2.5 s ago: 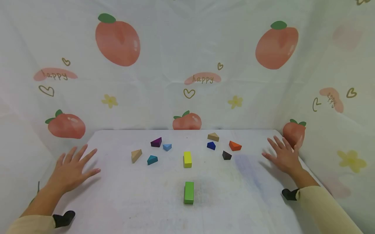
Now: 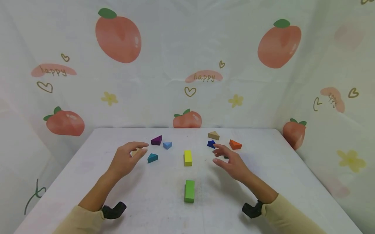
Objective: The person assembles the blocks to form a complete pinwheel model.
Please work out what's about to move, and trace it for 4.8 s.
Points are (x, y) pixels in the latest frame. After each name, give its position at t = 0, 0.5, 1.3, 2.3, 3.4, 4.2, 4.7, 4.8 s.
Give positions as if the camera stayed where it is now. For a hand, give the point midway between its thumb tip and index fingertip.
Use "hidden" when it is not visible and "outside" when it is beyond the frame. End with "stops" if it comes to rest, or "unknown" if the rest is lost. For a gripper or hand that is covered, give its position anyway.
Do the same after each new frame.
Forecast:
green rectangular block: (189, 191) (189, 191) (189, 191) (190, 190) (193, 185) (195, 179) stops
left hand: (144, 147) (159, 151) (178, 158) (185, 156) (185, 159) (187, 163) stops
right hand: (211, 153) (203, 161) (190, 177) (187, 192) (190, 187) (193, 180) stops

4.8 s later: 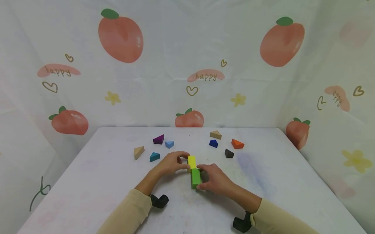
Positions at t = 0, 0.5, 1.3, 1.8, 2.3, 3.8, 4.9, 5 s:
left hand: (189, 162) (189, 162) (189, 162) (192, 164) (193, 172) (194, 172) unknown
right hand: (195, 179) (193, 178) (192, 178) (192, 178) (192, 178) (197, 172) (223, 153) (224, 153)

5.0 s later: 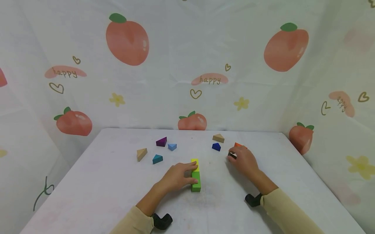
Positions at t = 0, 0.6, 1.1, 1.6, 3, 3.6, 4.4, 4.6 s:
dark brown triangular block: (232, 156) (232, 156) (231, 155) (225, 151) (203, 153) (199, 155) (196, 156) (195, 156)
right hand: (227, 156) (229, 158) (228, 157) (222, 153) (199, 154) (196, 155) (194, 156) (193, 157)

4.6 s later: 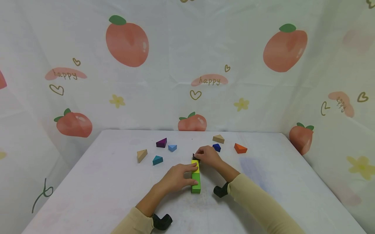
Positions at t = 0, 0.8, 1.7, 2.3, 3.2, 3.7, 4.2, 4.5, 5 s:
orange triangular block: (240, 149) (240, 149) (240, 149) (240, 148) (239, 148) (239, 147) (238, 145) (235, 140) (228, 136)
right hand: (193, 157) (192, 159) (201, 150) (220, 142) (238, 146) (237, 148) (235, 146) (233, 143) (225, 137)

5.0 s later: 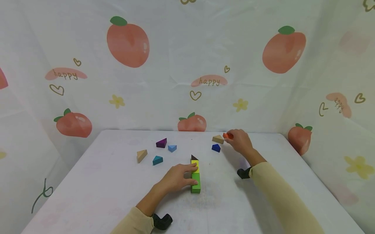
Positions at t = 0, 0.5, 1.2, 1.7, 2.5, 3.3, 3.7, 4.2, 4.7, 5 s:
orange triangular block: (227, 136) (215, 137) (203, 147) (200, 152) (200, 154) stops
right hand: (225, 138) (213, 138) (200, 149) (197, 154) (199, 154) (194, 156) (194, 157) (194, 157) (197, 154) (200, 150)

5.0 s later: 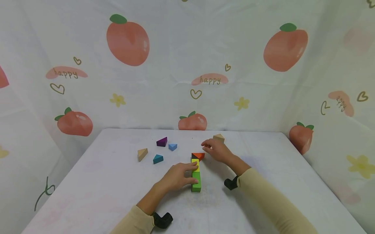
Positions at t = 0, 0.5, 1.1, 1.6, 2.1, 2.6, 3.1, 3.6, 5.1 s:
dark blue triangular block: (217, 145) (217, 145) (217, 145) (216, 147) (212, 145) (205, 146) (199, 147) (197, 150) (196, 151)
right hand: (201, 149) (208, 144) (213, 145) (214, 147) (210, 145) (202, 146) (196, 148) (193, 148) (194, 151)

